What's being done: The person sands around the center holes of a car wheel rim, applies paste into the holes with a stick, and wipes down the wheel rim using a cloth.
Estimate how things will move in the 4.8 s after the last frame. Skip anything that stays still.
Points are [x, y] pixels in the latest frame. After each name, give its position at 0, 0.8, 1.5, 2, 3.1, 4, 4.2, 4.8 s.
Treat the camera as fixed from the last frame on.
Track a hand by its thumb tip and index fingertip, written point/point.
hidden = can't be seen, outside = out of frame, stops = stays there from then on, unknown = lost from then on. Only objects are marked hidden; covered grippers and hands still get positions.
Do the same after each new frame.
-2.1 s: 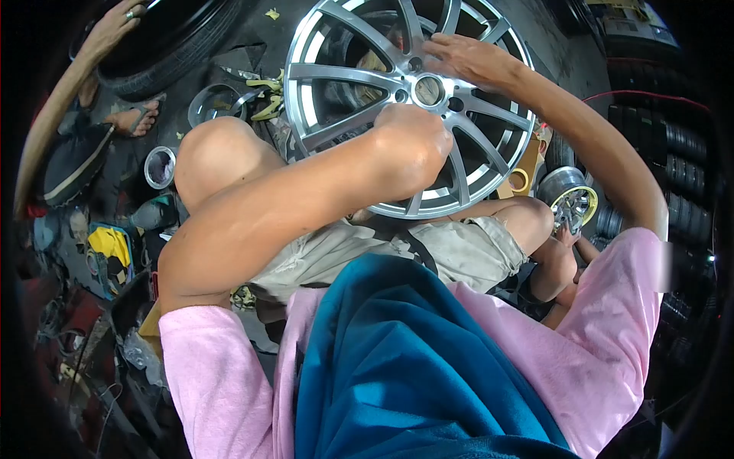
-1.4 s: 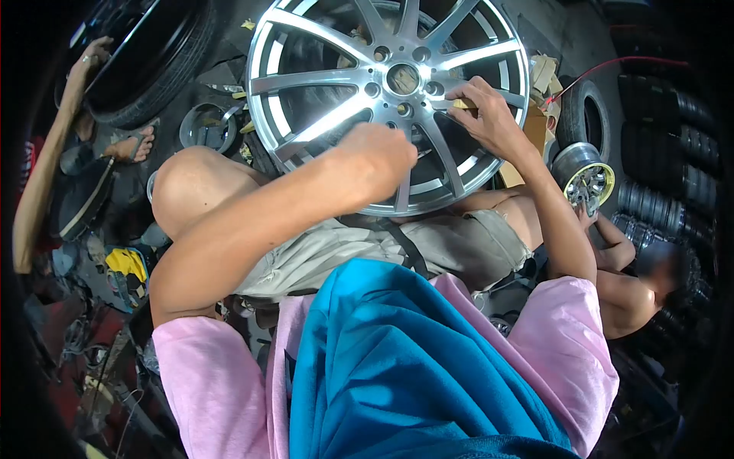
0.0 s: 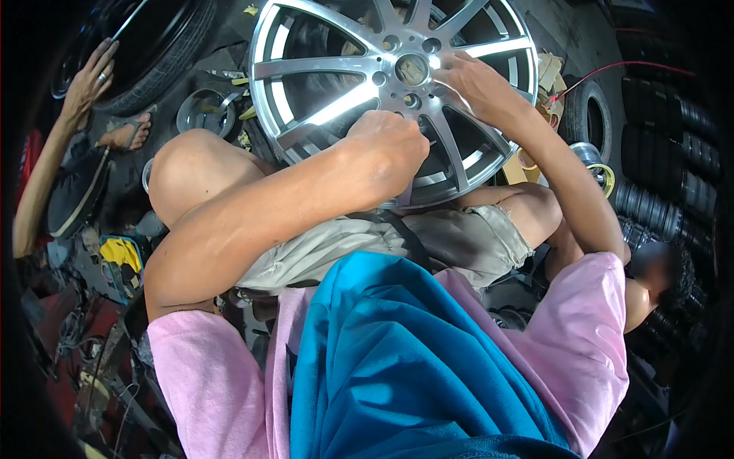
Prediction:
small metal blade with yellow tape-wrapped handle: [438, 83] [442, 89] [448, 100] [441, 124] [443, 136] [430, 140] [417, 140] [425, 138]
left hand: [398, 163]/[389, 166] [390, 171]/[391, 167] [387, 168]/[388, 168] [389, 166]/[384, 170] [398, 189]/[395, 177] [404, 186]/[398, 164] [403, 183]/[393, 161] [396, 168]/[391, 148]
right hand: [450, 92]/[439, 77] [446, 88]/[446, 76] [445, 102]/[447, 92] [441, 108]/[443, 106] [440, 121]/[439, 110] [425, 127]/[428, 114] [413, 126]/[416, 114] [404, 118]/[413, 107]

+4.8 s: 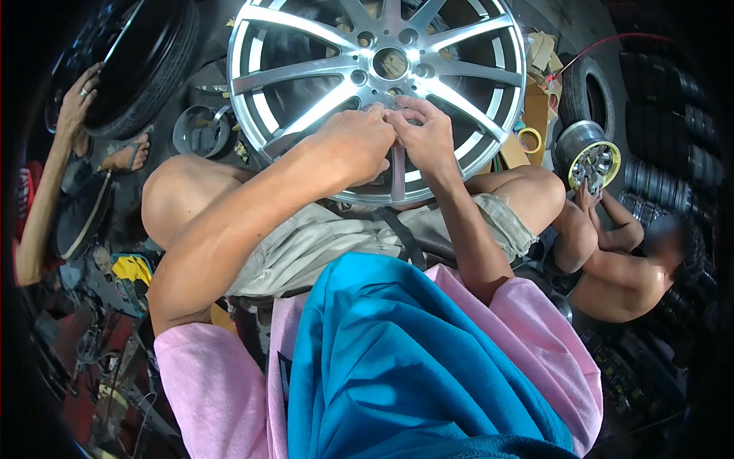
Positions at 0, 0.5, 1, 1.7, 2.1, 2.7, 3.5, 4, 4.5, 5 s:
small metal blade with yellow tape-wrapped handle: [410, 130] [417, 128] [460, 142] [447, 113] [428, 102] [415, 88] hidden hidden [427, 94] [406, 104]
left hand: [381, 164]/[374, 145] [394, 161]/[380, 146] [376, 120]/[372, 109] [413, 185]/[408, 173] [391, 196]/[395, 184] [383, 192]/[385, 187] [387, 193]/[385, 185] [397, 189]/[392, 181] [389, 194]/[383, 191] [389, 189]/[387, 187]
right hand: [386, 113]/[395, 101] [419, 113]/[427, 100] [459, 124]/[455, 118] [434, 115]/[434, 105] [421, 107]/[422, 98] [419, 91]/[412, 79] [395, 77]/[377, 76] [383, 88]/[369, 88] [437, 91]/[434, 82] [401, 117]/[397, 102]

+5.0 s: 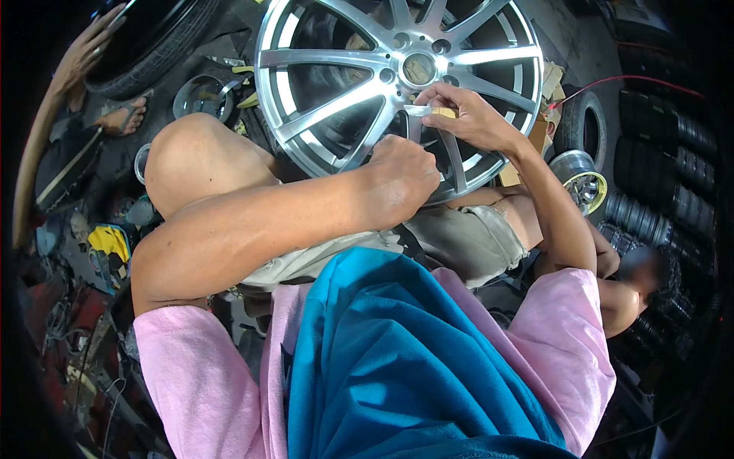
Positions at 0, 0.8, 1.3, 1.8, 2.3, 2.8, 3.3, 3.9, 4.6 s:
small metal blade with yellow tape-wrapped handle: [432, 111] [419, 96] [418, 91] [417, 87] [414, 96] [419, 111] [398, 116] [424, 111] [412, 77]
left hand: [407, 191]/[405, 189] [403, 192]/[399, 188] [404, 195]/[404, 188] [402, 197]/[400, 191] [403, 194]/[401, 190] [400, 196]/[395, 191] [393, 212]/[391, 208] [389, 199]/[391, 195] [391, 184]/[391, 185]
right hand: [426, 122]/[423, 108] [418, 100]/[419, 87] [416, 86]/[400, 82] [423, 89]/[422, 80] [415, 99]/[417, 91] [417, 106]/[419, 98] [401, 106]/[405, 110] [423, 103]/[422, 94] [422, 89]/[412, 70]

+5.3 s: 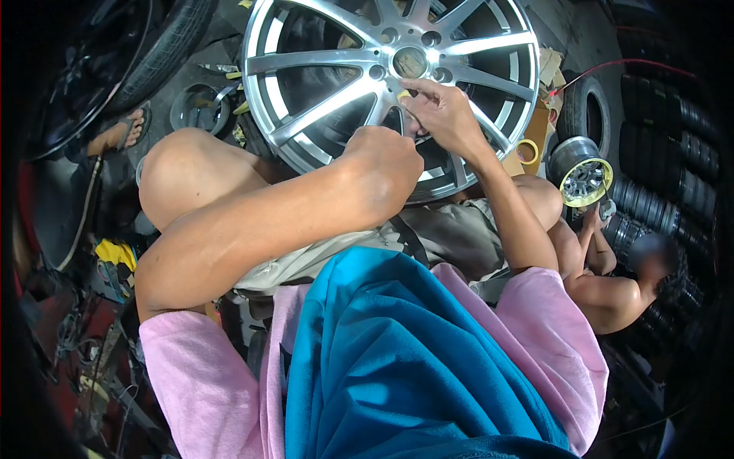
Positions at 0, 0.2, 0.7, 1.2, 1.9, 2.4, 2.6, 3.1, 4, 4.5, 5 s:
small metal blade with yellow tape-wrapped handle: [403, 95] [396, 113] [382, 108] [356, 89] [465, 125] [419, 69] [399, 68] [395, 59] [405, 56] [409, 44] [414, 27]
left hand: [379, 188]/[381, 182] [379, 189]/[378, 189] [395, 202]/[381, 195] [396, 187]/[385, 169] [472, 107]/[435, 108] [357, 15]/[341, 24] [327, 13]/[315, 22] [322, 24]/[273, 43] [328, 18]/[287, 37] [327, 18]/[293, 34] [315, 12]/[278, 18]
right hand: [404, 102]/[401, 89] [390, 103]/[388, 92] [380, 105]/[386, 92] [362, 80]/[377, 83] [479, 110]/[457, 103] [421, 76]/[424, 73] [409, 72]/[406, 61] [408, 72]/[397, 56] [401, 63]/[401, 62] [381, 46]/[370, 41] [366, 61]/[367, 62]

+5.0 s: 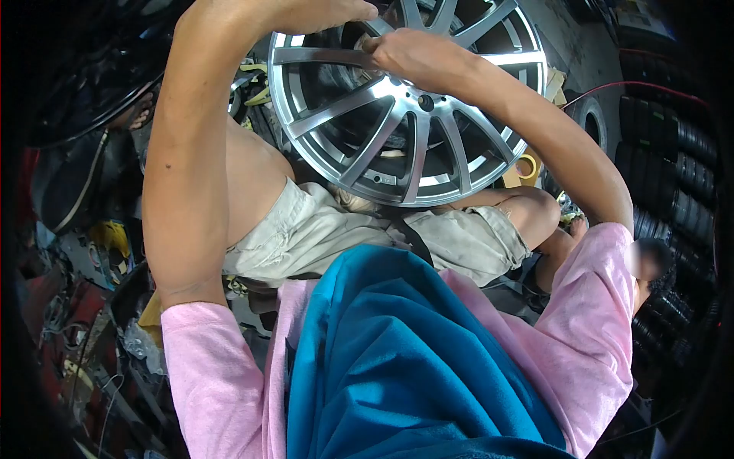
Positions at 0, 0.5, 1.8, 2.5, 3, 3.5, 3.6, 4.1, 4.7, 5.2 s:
small metal blade with yellow tape-wrapped handle: [442, 38] [457, 16] [426, 71] [427, 63] [431, 59] [436, 55] [446, 67] [448, 128] [436, 88] [426, 77]
left hand: [364, 10]/[326, 9] [413, 16]/[377, 13] outside outside [395, 3]/[360, 4] [394, 7]/[361, 7] [391, 11]/[357, 13] [422, 130]/[399, 119] [383, 42]/[340, 52] [370, 34]/[330, 36]
right hand: [390, 64]/[391, 66] [448, 17]/[440, 12] [426, 75]/[426, 63] [427, 67]/[423, 55] [413, 47]/[404, 38] [442, 63]/[427, 48] [444, 69]/[434, 57] [447, 142]/[450, 115] [440, 99]/[441, 90] [426, 83]/[429, 70]

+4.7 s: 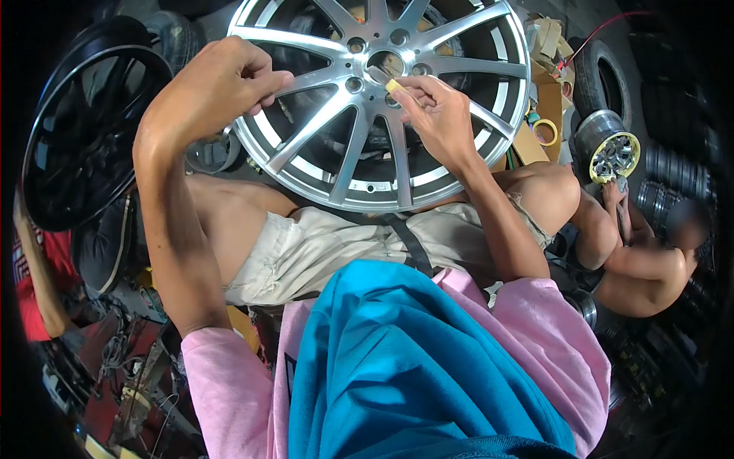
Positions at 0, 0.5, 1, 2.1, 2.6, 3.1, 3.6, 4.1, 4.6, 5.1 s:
small metal blade with yellow tape-wrapped handle: [389, 84] [376, 76] [356, 94] [402, 62] [387, 59] [375, 63] [367, 66] [364, 121] [410, 62] [395, 46]
left hand: [289, 74]/[256, 101] [274, 72]/[245, 89] [283, 73]/[259, 84] [279, 75]/[258, 80] [281, 75]/[262, 80] [283, 76]/[261, 80] [287, 74]/[266, 77] [349, 89]/[319, 97] [290, 39]/[265, 48] [288, 71]/[273, 61]
right hand: [395, 96]/[397, 84] [377, 83]/[379, 67] [354, 92]/[357, 84] [399, 67]/[396, 46] [388, 65]/[389, 55] [369, 64]/[380, 54] [372, 68]/[377, 57] [383, 93]/[362, 96] [405, 73]/[403, 60] [403, 51]/[401, 37]

